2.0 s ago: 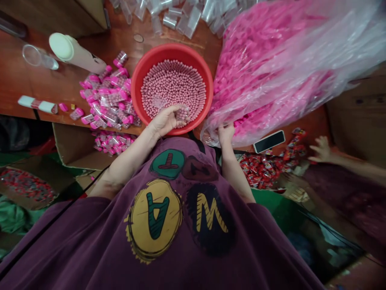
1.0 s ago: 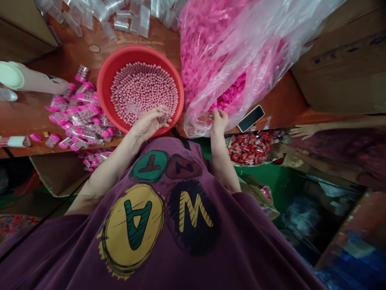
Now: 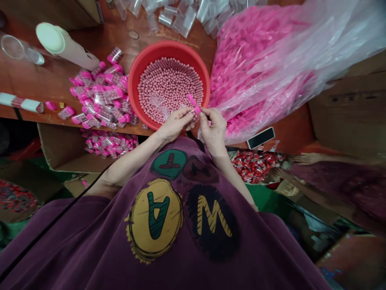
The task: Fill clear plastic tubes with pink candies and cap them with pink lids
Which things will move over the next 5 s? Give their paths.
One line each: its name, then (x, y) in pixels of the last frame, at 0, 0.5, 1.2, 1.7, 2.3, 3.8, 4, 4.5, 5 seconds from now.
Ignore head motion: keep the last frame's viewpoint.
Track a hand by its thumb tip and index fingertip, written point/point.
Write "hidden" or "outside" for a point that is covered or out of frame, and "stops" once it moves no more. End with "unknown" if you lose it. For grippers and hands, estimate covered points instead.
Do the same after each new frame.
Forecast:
clear plastic tube: (192, 116) (196, 121) (195, 121) (132, 104) hidden hidden hidden hidden hidden
pink plastic lid: (194, 105) (201, 118) (198, 112) (133, 97) hidden hidden hidden hidden hidden
clear plastic tube: hidden hidden hidden hidden (162, 100) (176, 96) (178, 100) (187, 104) (187, 113)
left hand: (200, 110)/(198, 113) (204, 122)/(200, 125) (199, 113)/(196, 116) (146, 100)/(144, 99) unknown
right hand: (201, 112)/(195, 110) (211, 96)/(193, 101) (186, 123)/(192, 104) (179, 108)/(178, 102) (159, 107)/(157, 90) (181, 84)/(178, 81) (180, 90)/(175, 89) (216, 101)/(213, 93) (221, 124)/(220, 121)

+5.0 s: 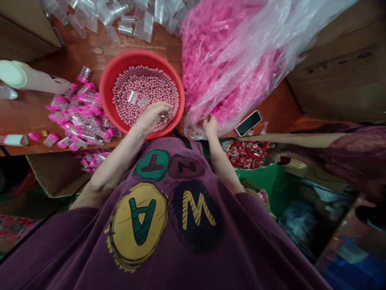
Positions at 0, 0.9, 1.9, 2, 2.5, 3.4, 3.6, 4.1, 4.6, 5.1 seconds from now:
clear plastic tube: (164, 116) (183, 121) (191, 126) (190, 126) (183, 130) (183, 131) (182, 132) (186, 128) (178, 122) (180, 120)
pink plastic lid: hidden (212, 113) (188, 113) (185, 111) (180, 118) (180, 119) (180, 121) (185, 117) (174, 107) (181, 105)
left hand: (169, 108)/(172, 107) (184, 115)/(185, 113) (200, 130)/(195, 126) (201, 131)/(195, 126) (191, 126)/(188, 125) (190, 128)/(187, 127) (190, 129)/(188, 127) (196, 126)/(191, 125) (184, 119)/(178, 114) (187, 117)/(184, 111)
right hand: (205, 118)/(204, 116) (206, 120)/(206, 117) (195, 121)/(193, 119) (193, 122)/(191, 118) (194, 149)/(191, 144) (191, 155)/(188, 151) (192, 153)/(190, 149) (192, 126)/(191, 119) (183, 113)/(179, 109) (188, 113)/(183, 109)

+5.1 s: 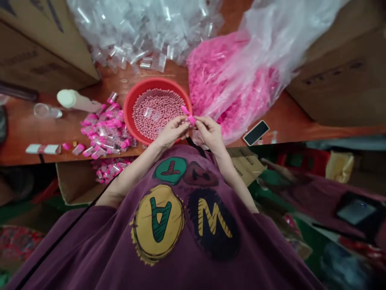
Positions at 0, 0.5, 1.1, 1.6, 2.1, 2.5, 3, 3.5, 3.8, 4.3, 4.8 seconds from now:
clear plastic tube: (189, 126) (177, 128) (163, 121) (165, 121) (149, 128) (147, 128) (145, 130) (153, 121) (156, 122) (162, 124) (164, 125)
pink plastic lid: (189, 116) (180, 116) (157, 111) (162, 109) (162, 109) (156, 107) (157, 107) (142, 112) (146, 114) (153, 116) (154, 117)
left hand: (195, 123)/(192, 120) (189, 124)/(185, 124) (167, 114)/(167, 115) (164, 120)/(162, 115) (140, 117)/(150, 120) (140, 119)/(148, 122) (140, 123)/(145, 122) (151, 118)/(153, 114) (159, 117)/(160, 119) (163, 119)/(165, 118) (164, 118)/(167, 118)
right hand: (196, 121)/(191, 118) (180, 126)/(173, 125) (161, 113)/(160, 112) (172, 107)/(169, 108) (168, 127)/(169, 126) (160, 120)/(156, 117) (160, 108)/(161, 106) (151, 114)/(150, 114) (156, 115)/(153, 115) (163, 119)/(159, 117) (165, 121)/(159, 117)

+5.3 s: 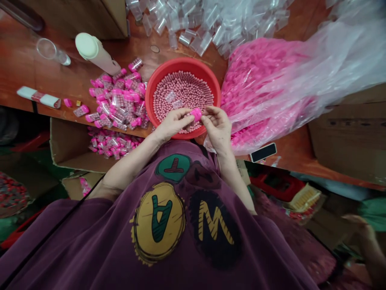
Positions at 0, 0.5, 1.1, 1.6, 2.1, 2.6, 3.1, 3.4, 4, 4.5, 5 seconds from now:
clear plastic tube: (194, 121) (193, 120) (124, 100) hidden hidden hidden hidden hidden hidden hidden hidden
pink plastic lid: (197, 114) (194, 112) (123, 92) hidden hidden hidden hidden hidden hidden hidden hidden
clear plastic tube: (177, 105) (177, 105) (177, 120) (182, 110) (185, 105) (189, 99) (198, 107) (197, 115) (194, 126) (196, 126) (204, 121)
left hand: (199, 115)/(197, 117) (197, 112)/(197, 115) (131, 101)/(126, 93) (181, 112)/(184, 111) (188, 106)/(188, 105) (192, 104)/(194, 95) (195, 98)/(205, 98) (202, 97)/(203, 107) (194, 111)/(192, 114) (199, 109)/(195, 111) (199, 110)/(204, 109)
right hand: (202, 117)/(202, 105) (185, 125)/(190, 110) (178, 106)/(181, 100) (184, 114)/(184, 115) (191, 118)/(189, 118) (199, 111)/(197, 110) (206, 103)/(204, 102) (223, 112)/(219, 109) (232, 135)/(228, 130) (232, 132)/(236, 132) (248, 134)/(248, 134)

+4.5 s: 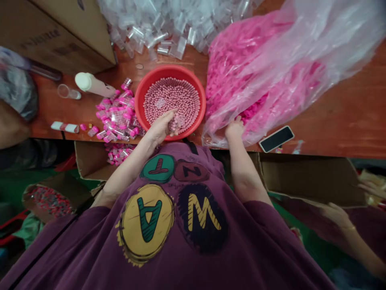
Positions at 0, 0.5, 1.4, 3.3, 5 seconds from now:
clear plastic tube: (176, 124) (178, 117) (176, 115) (171, 117) (171, 117)
pink plastic lid: hidden (247, 126) (173, 98) (175, 109) (169, 110)
left hand: (176, 109)/(178, 111) (174, 109)/(181, 107) (174, 114)/(179, 107) (176, 110)/(176, 116) (170, 110)/(170, 115)
right hand: (230, 124)/(232, 122) (239, 122)/(242, 122) (178, 104)/(175, 99) (177, 107)/(179, 99) (167, 123)/(168, 103)

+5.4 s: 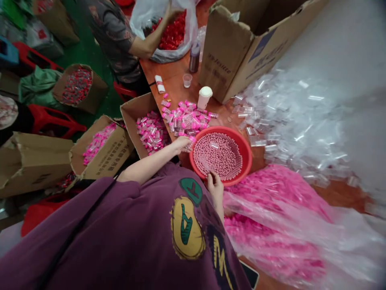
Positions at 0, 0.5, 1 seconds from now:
clear plastic tube: (189, 143) (183, 104) hidden
pink plastic lid: (192, 139) (185, 102) hidden
left hand: (195, 144)/(194, 142) (187, 108)/(186, 103) (211, 104)/(208, 93)

